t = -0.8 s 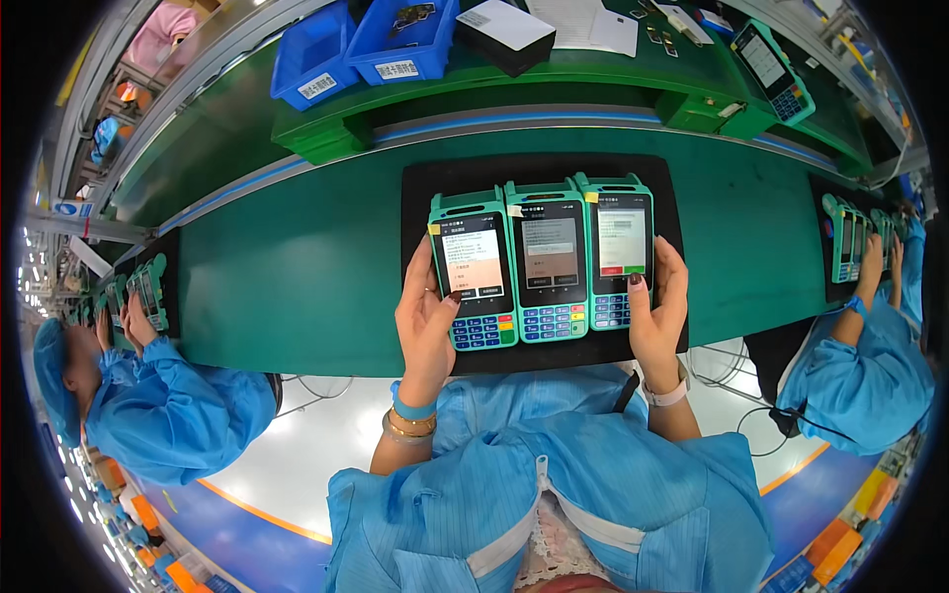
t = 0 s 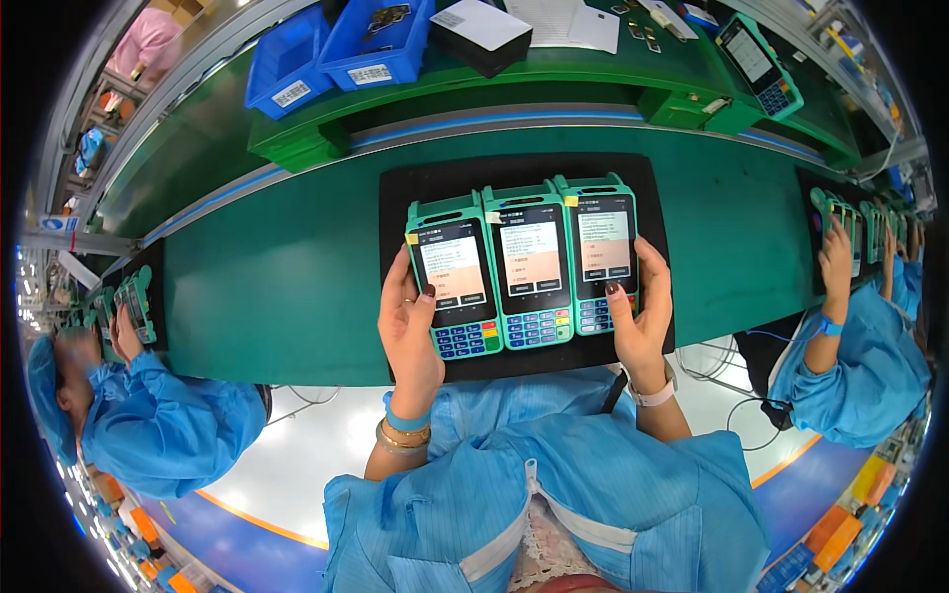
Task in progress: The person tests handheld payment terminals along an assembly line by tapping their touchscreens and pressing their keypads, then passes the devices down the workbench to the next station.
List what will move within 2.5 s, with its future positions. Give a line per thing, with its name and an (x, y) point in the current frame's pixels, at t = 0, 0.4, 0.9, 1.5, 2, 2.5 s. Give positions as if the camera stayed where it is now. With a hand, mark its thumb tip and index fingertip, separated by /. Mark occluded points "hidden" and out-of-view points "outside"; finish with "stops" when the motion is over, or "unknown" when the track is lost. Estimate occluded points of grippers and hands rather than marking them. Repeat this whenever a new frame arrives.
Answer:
left hand: (430, 294)/(407, 247) (462, 301)/(413, 243) (454, 298)/(411, 244) (439, 299)/(412, 247) (435, 285)/(415, 244) (436, 266)/(415, 228)

